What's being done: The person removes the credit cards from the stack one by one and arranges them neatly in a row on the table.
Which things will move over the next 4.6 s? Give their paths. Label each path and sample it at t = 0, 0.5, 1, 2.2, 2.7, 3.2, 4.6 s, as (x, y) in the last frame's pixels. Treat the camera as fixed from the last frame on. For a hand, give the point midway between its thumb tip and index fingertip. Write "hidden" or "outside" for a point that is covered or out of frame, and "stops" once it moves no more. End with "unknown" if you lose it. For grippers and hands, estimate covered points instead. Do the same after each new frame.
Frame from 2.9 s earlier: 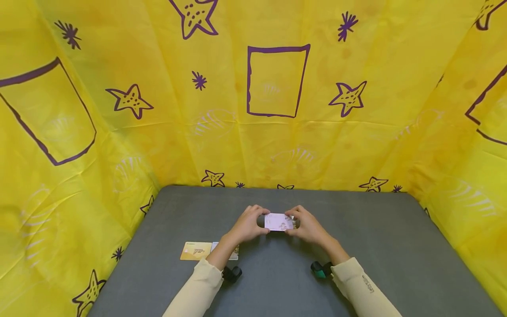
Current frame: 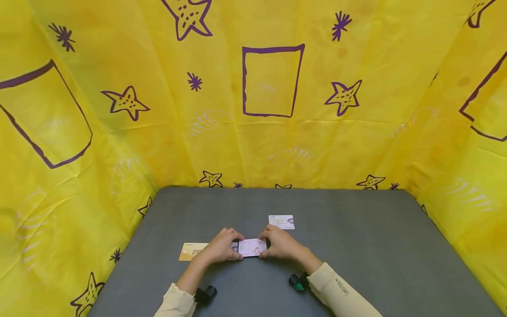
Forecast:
right hand: (256, 251) (256, 253) (258, 254) (258, 254) (257, 254) (257, 254) (263, 243)

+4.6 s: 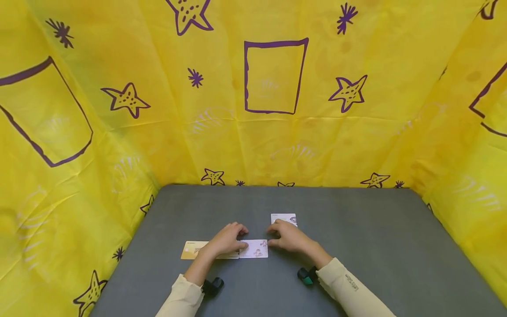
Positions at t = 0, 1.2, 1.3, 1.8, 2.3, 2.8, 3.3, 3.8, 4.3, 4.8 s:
left hand: (245, 242) (269, 222) (271, 222) (275, 223) (275, 224) (274, 223) (273, 221) (273, 221) (271, 219) (268, 220)
right hand: (265, 241) (286, 223) (286, 223) (288, 224) (289, 225) (287, 222) (287, 221) (287, 221) (285, 219) (282, 218)

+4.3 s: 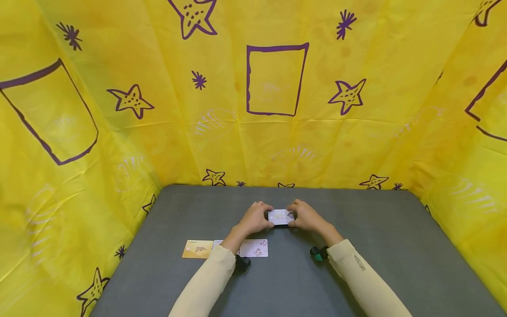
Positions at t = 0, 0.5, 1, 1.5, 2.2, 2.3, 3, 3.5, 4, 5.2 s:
white patterned credit card: (280, 217) (279, 217) (277, 216) (276, 221) (277, 227) (277, 227) (279, 235) (282, 239) (283, 243) (281, 248)
left hand: (271, 219) (269, 219) (267, 220) (265, 225) (266, 231) (266, 232) (269, 239) (270, 243) (271, 248) (270, 252)
right hand: (285, 219) (283, 218) (281, 218) (281, 224) (281, 229) (282, 230) (285, 239) (287, 242) (288, 246) (286, 251)

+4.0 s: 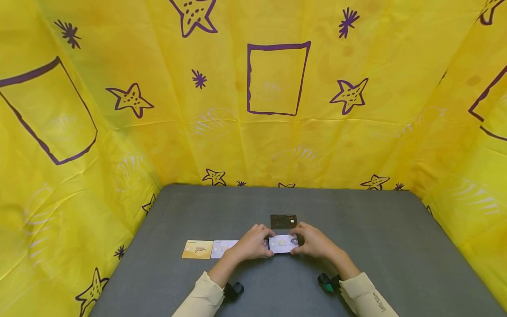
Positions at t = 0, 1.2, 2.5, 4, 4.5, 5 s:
left hand: (271, 248) (271, 253) (270, 253) (270, 253) (272, 243) (272, 231)
right hand: (288, 247) (286, 252) (287, 254) (287, 254) (290, 243) (292, 229)

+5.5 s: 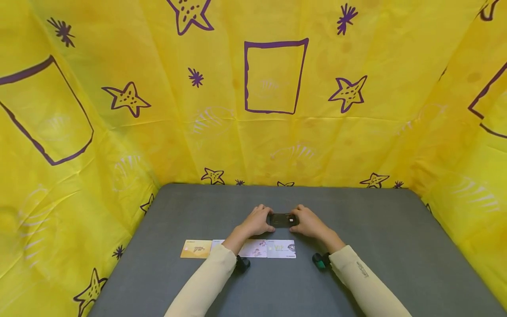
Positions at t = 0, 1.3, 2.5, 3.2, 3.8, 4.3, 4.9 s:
black credit card: (283, 220) (282, 220) (281, 219) (281, 218) (284, 219) (291, 222) (301, 231)
left hand: (272, 223) (273, 223) (273, 222) (273, 220) (275, 221) (282, 225) (290, 234)
right hand: (287, 224) (286, 222) (283, 222) (285, 220) (287, 221) (295, 225) (305, 234)

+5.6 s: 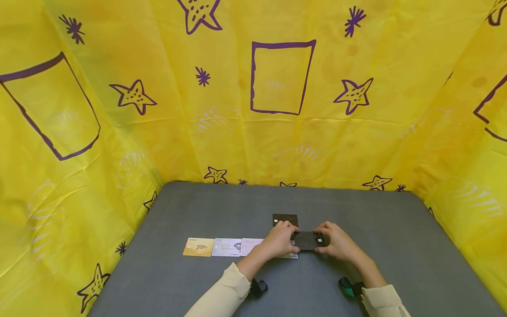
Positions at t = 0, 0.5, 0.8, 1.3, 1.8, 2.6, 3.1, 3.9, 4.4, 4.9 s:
left hand: (297, 244) (299, 249) (300, 251) (299, 252) (299, 253) (296, 245) (290, 239) (282, 228) (277, 224) (276, 223)
right hand: (313, 244) (315, 250) (315, 252) (315, 253) (315, 254) (310, 243) (306, 238) (300, 229) (296, 226) (290, 225)

